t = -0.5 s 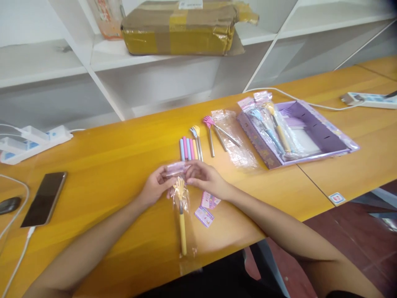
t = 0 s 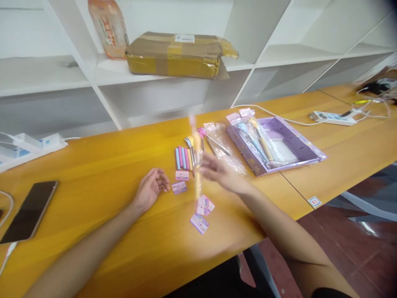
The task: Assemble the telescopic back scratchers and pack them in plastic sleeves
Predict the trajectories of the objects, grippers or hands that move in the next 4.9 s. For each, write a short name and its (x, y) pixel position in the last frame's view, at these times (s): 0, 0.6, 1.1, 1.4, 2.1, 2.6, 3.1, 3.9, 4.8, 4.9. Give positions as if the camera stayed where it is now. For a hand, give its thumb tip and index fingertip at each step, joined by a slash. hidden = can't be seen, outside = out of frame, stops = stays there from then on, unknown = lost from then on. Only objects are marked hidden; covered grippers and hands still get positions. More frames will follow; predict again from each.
yellow back scratcher in labeled plastic sleeve: (197, 164) (257, 135) (261, 139) stops
light blue handle grip: (177, 158) (177, 158) (177, 158) (175, 159) (163, 169) (161, 169) (171, 177) (174, 182) stops
telescopic rod with blue claw: (191, 154) (191, 154) (191, 154) (191, 154) (198, 152) (205, 141) (206, 167) (211, 171) (201, 172) (199, 172)
telescopic rod with yellow claw: (194, 155) (194, 155) (194, 155) (194, 155) (199, 148) (203, 149) stops
left hand: (158, 170)/(163, 174) (166, 179)/(167, 182) (175, 188)/(182, 174) (174, 182)/(179, 168) (162, 178)/(165, 171) (156, 178)/(156, 180) (167, 180)/(170, 180) (168, 185)/(174, 182) stops
right hand: (200, 170)/(195, 162) (258, 138)/(260, 132) (214, 150)/(214, 151) (204, 157)/(199, 153) (200, 160)/(204, 160) (204, 151)/(207, 156) (201, 159)/(200, 167) (203, 164)/(198, 171) (208, 159)/(195, 173) (207, 160)/(194, 174)

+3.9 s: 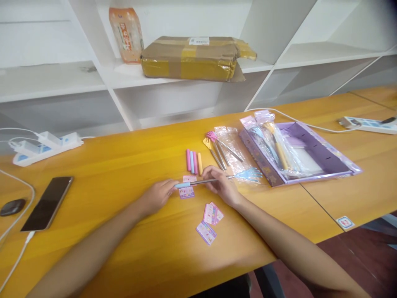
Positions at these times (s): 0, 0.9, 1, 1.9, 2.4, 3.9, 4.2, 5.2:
telescopic rod with blue claw: (222, 178) (212, 178) (210, 179) (204, 180) (188, 193) (202, 199) (201, 198) (182, 182)
left hand: (175, 188)/(181, 186) (175, 187)/(180, 187) (176, 187)/(180, 187) (173, 185)/(177, 183) (173, 200)/(168, 200) (111, 212)/(108, 217) (109, 210)/(103, 216) (160, 185)/(162, 188)
right hand: (213, 170)/(207, 177) (219, 165)/(204, 178) (218, 166)/(203, 180) (202, 178)/(197, 169) (200, 189)/(193, 192) (286, 185)/(287, 188) (291, 186)/(287, 183) (193, 178)/(190, 180)

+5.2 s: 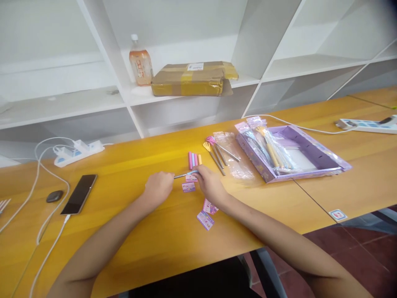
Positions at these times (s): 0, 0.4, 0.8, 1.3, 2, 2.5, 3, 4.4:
telescopic rod with blue claw: (184, 175) (184, 180) (183, 182) (196, 186) (205, 187) (186, 178) (185, 180) (183, 164)
clear plastic sleeve: (234, 156) (234, 156) (234, 156) (234, 156) (234, 156) (234, 156) (234, 156) (224, 144)
left hand: (167, 180)/(168, 183) (164, 182)/(165, 185) (149, 182)/(152, 186) (118, 191)/(120, 194) (127, 194)/(129, 197) (172, 181)/(173, 184) (174, 183)/(174, 185) (180, 180)/(180, 175)
right hand: (193, 173)/(190, 174) (191, 180)/(189, 182) (213, 182)/(206, 183) (272, 183)/(264, 181) (282, 183)/(273, 183) (200, 176)/(191, 176) (193, 181)/(191, 180) (223, 153)/(221, 151)

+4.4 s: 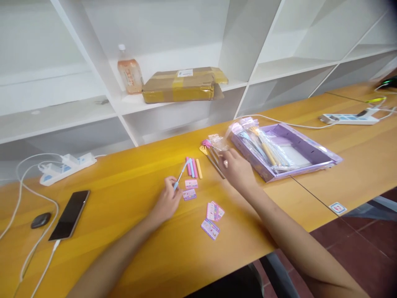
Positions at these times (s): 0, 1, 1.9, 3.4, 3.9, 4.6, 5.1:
telescopic rod with blue claw: (182, 171) (188, 177) (187, 173) (184, 181) stops
clear plastic sleeve: (222, 147) (174, 176) (153, 167) (167, 168) (162, 169) (160, 170) (164, 172)
left hand: (181, 188)/(180, 184) (185, 192)/(186, 205) (157, 169)/(157, 180) (175, 178)/(172, 175) (168, 174)/(167, 174) (170, 175)/(170, 174) (175, 179)/(175, 181)
right hand: (222, 157)/(220, 154) (185, 184)/(180, 184) (194, 175)/(190, 175) (190, 183)/(188, 183) (191, 181)/(193, 185) stops

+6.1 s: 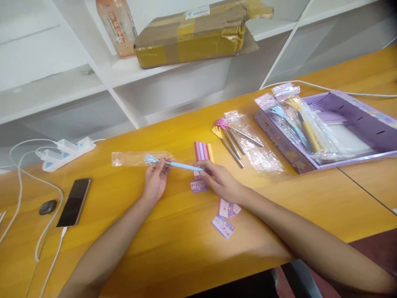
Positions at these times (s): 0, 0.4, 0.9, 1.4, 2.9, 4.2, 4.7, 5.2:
light blue handle grip: (188, 167) (183, 170) (184, 168) (175, 176) (185, 172) (188, 250) (189, 257) (190, 258)
telescopic rod with blue claw: (159, 161) (155, 162) (155, 163) (145, 163) (172, 148) (182, 210) (186, 215) (188, 215)
clear plastic sleeve: (143, 159) (148, 158) (150, 162) (154, 167) (173, 151) (186, 232) (188, 235) (190, 235)
left hand: (165, 160)/(165, 161) (165, 161)/(168, 162) (169, 163)/(172, 164) (192, 182)/(195, 183) (195, 189)/(197, 176) (171, 166)/(179, 172) (179, 171)/(185, 180) (179, 174)/(186, 180)
right hand: (198, 173)/(193, 169) (198, 173)/(199, 169) (200, 170)/(198, 163) (191, 184)/(190, 172) (193, 184)/(193, 173) (198, 198)/(197, 187) (199, 196)/(199, 185) (199, 196)/(200, 190)

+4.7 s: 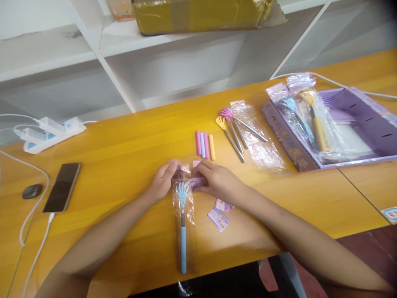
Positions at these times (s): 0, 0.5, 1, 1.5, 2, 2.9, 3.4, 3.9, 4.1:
light blue handle grip: (184, 249) (184, 250) (184, 253) (188, 256) stops
telescopic rod with blue claw: (182, 207) (184, 207) (185, 209) (192, 211) stops
clear plastic sleeve: (184, 228) (185, 227) (185, 228) (191, 229) stops
purple label card: (197, 183) (199, 184) (195, 176) (194, 173) stops
left hand: (178, 162)/(182, 171) (177, 164)/(183, 171) (184, 169)/(188, 174) (196, 184)/(202, 180) (192, 175)/(194, 174) (191, 175)/(194, 173) (192, 175)/(194, 174) (193, 176)/(192, 181) (193, 176)/(190, 181)
right hand: (196, 188)/(196, 177) (196, 189)/(197, 182) (196, 180)/(200, 174) (195, 174)/(200, 168) (202, 168)/(202, 164) (199, 167)/(200, 164) (198, 170)/(198, 166) (198, 170)/(197, 161) (199, 170)/(198, 162)

